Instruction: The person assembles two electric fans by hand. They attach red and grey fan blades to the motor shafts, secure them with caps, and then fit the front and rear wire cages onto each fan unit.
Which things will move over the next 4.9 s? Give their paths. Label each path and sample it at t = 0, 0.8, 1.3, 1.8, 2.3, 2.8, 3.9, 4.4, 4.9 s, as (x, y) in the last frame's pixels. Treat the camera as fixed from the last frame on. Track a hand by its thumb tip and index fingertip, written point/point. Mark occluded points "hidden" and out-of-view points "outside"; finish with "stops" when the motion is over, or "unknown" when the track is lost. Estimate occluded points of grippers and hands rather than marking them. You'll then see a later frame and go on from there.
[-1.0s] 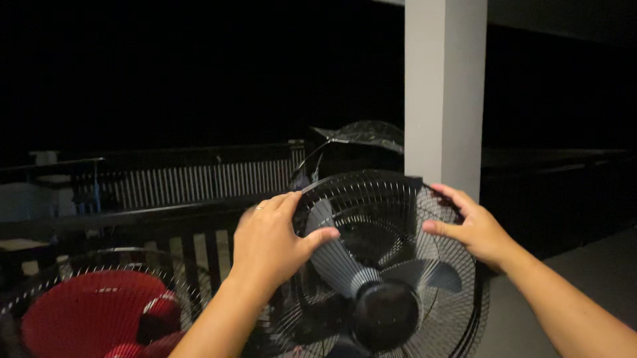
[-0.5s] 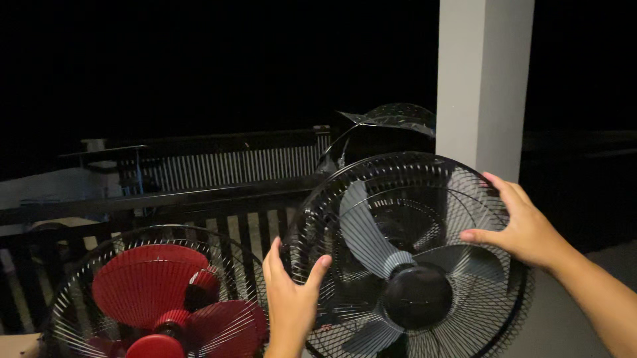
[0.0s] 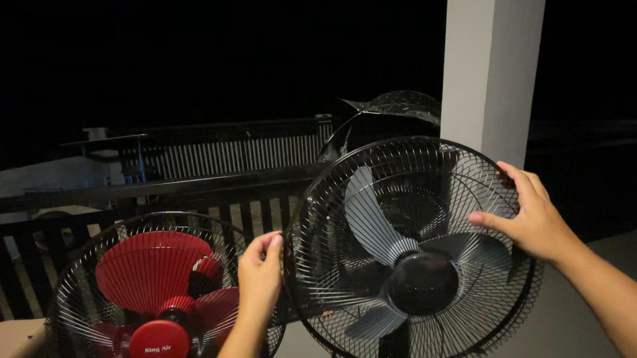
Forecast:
black wire front fan cage with black hub: (422, 282) (420, 282) (428, 277) (429, 272) (429, 268) (431, 274) (398, 274) (383, 263) (385, 260)
left hand: (278, 240)/(282, 238) (276, 266)/(279, 233) (293, 336)/(287, 317) (329, 355)/(336, 343) (325, 348)/(337, 341) (339, 357)/(343, 344) (504, 292)/(537, 220) (490, 344)/(543, 323) (501, 336)/(541, 311)

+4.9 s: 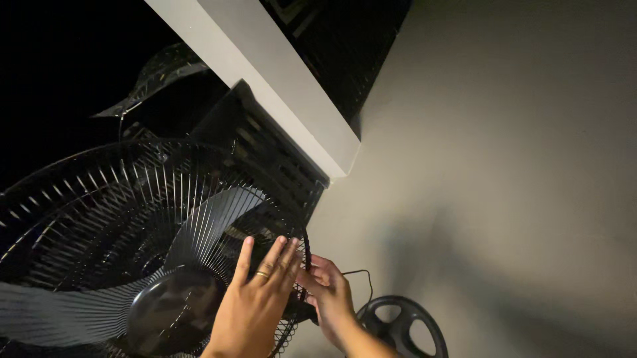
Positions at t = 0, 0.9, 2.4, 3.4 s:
black wire front fan cage with black hub: (173, 309) (197, 266) outside outside
left hand: (282, 305)/(299, 249) (236, 257)/(184, 149) outside unknown
right hand: (302, 274)/(307, 259) (249, 227)/(267, 154) outside outside

